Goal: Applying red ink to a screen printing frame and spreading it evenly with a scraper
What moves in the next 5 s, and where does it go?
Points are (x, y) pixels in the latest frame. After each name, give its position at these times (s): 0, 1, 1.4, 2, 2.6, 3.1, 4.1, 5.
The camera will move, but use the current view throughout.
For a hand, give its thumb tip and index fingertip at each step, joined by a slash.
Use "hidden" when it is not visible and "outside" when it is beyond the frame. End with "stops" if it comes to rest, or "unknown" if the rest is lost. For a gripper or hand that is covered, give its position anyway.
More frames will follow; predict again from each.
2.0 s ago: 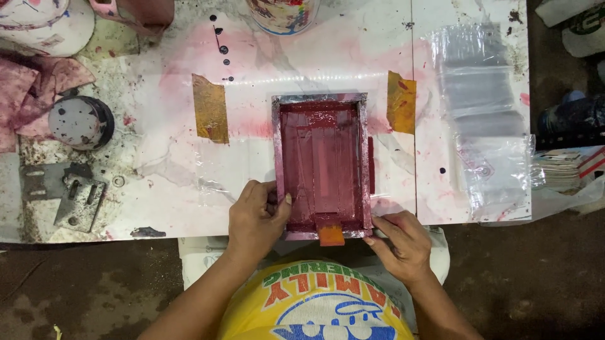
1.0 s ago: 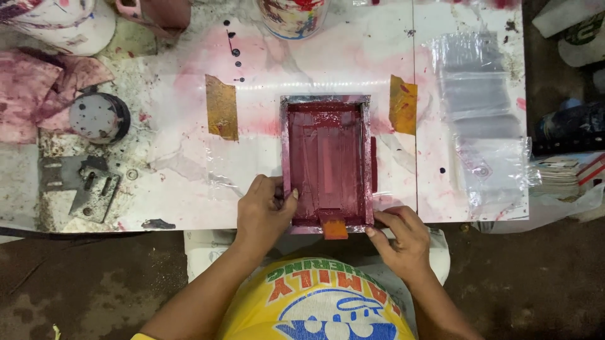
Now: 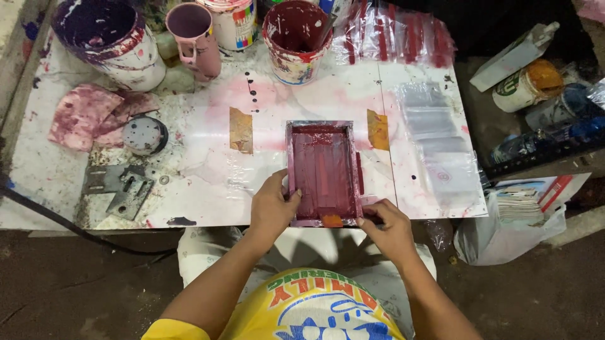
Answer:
left hand: (298, 193)/(286, 175) (292, 187)/(293, 175) (265, 215)/(254, 199) (295, 205)/(283, 177) (298, 207)/(287, 178) (301, 211)/(297, 179) (302, 205)/(288, 185) (302, 205)/(287, 185)
right hand: (357, 219)/(361, 212) (364, 212)/(356, 203) (364, 212)/(357, 205) (362, 210)/(356, 203) (362, 213)/(358, 203) (375, 204)/(375, 192) (363, 214)/(363, 205) (362, 215)/(362, 203)

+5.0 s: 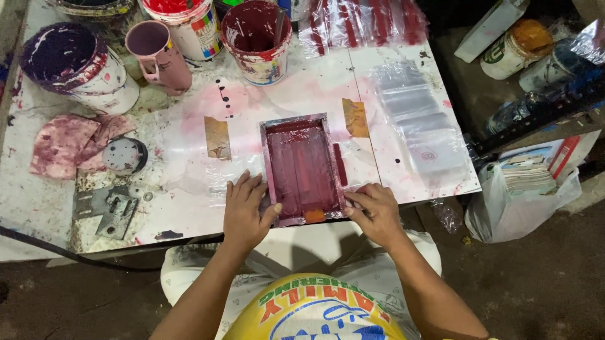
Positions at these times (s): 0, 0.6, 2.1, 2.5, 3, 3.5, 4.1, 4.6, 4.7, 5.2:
left hand: (282, 206)/(267, 187) (283, 207)/(266, 187) (270, 204)/(255, 182) (262, 206)/(238, 185) (296, 222)/(270, 184) (295, 224)/(273, 181) stops
right hand: (343, 208)/(343, 196) (342, 209)/(343, 197) (342, 216)/(341, 195) (343, 217)/(337, 199) (344, 210)/(338, 199) (338, 206)/(342, 200) (332, 204)/(341, 198) (332, 204)/(342, 198) (331, 204)/(343, 198) (308, 233)/(307, 216)

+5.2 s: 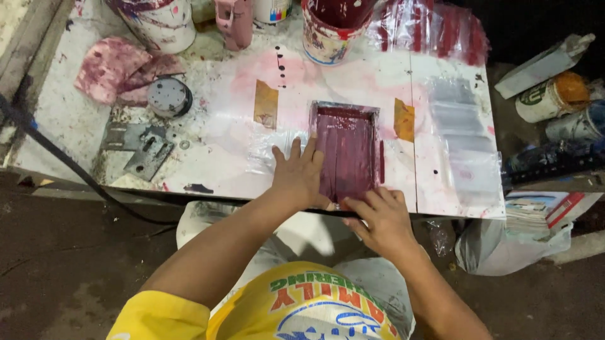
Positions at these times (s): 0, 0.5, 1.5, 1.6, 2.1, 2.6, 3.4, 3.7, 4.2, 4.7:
small orange scraper: (347, 203) (345, 200) (326, 115) (325, 116) (327, 167) (329, 191) (341, 113) (339, 109) (330, 112) (343, 178)
left hand: (330, 207)/(317, 157) (330, 205)/(316, 159) (328, 203)/(315, 165) (325, 203)/(315, 164) (325, 206)/(313, 167) stops
right hand: (343, 219)/(346, 201) (346, 206)/(346, 199) (328, 117)/(331, 117) (327, 116)/(331, 121) (329, 167)/(333, 171) (331, 190)/(334, 193) (345, 115)/(345, 112) (344, 110)/(345, 108) (333, 111)/(333, 111) (345, 177)/(344, 178)

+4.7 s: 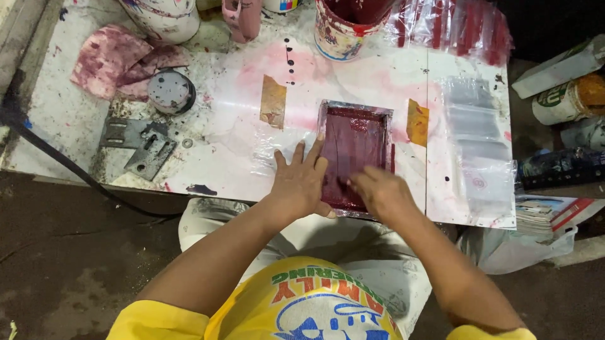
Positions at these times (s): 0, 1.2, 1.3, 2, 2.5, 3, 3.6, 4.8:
small orange scraper: (350, 184) (359, 109) (362, 110) (371, 122) (344, 115) (335, 112) (344, 203) (354, 115)
right hand: (353, 184)/(352, 184) (364, 109)/(361, 106) (367, 111)/(367, 109) (373, 129)/(379, 125) (352, 119)/(352, 117) (338, 112)/(341, 114) (345, 201)/(350, 204) (358, 118)/(357, 114)

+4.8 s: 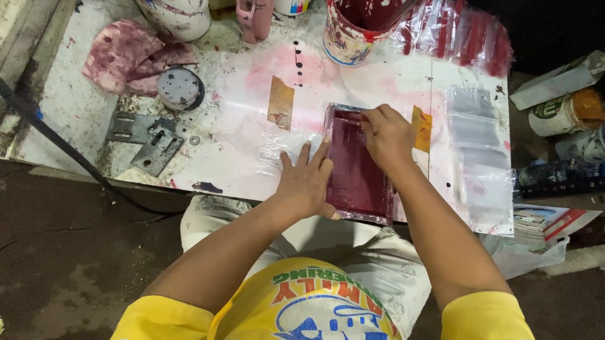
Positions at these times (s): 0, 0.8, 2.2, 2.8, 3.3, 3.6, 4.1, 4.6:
small orange scraper: (360, 118) (364, 204) (368, 128) (370, 127) (365, 129) (373, 128) (372, 124) (358, 133)
right hand: (364, 121)/(363, 117) (361, 205)/(364, 206) (369, 128)/(368, 128) (372, 129)/(378, 128) (368, 132)/(374, 131) (372, 130)/(380, 132) (375, 126)/(377, 123) (362, 136)/(363, 135)

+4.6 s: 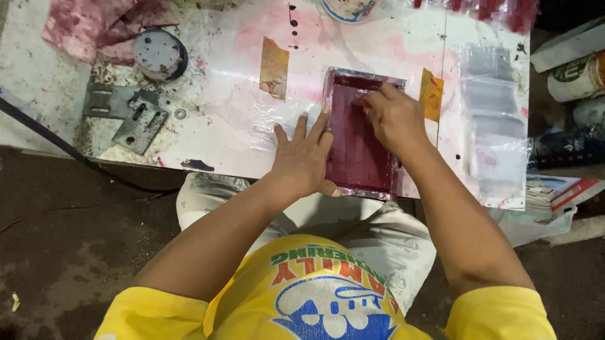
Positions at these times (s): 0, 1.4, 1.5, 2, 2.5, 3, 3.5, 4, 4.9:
small orange scraper: (361, 102) (360, 173) (358, 164) (373, 101) (380, 96) (380, 103) (387, 109) (389, 111) (363, 90)
right hand: (365, 105)/(367, 104) (364, 174)/(365, 171) (367, 157)/(362, 154) (373, 102)/(379, 89) (378, 99)/(386, 91) (385, 108)/(388, 95) (390, 113)/(395, 107) (394, 116)/(398, 111) (368, 93)/(368, 90)

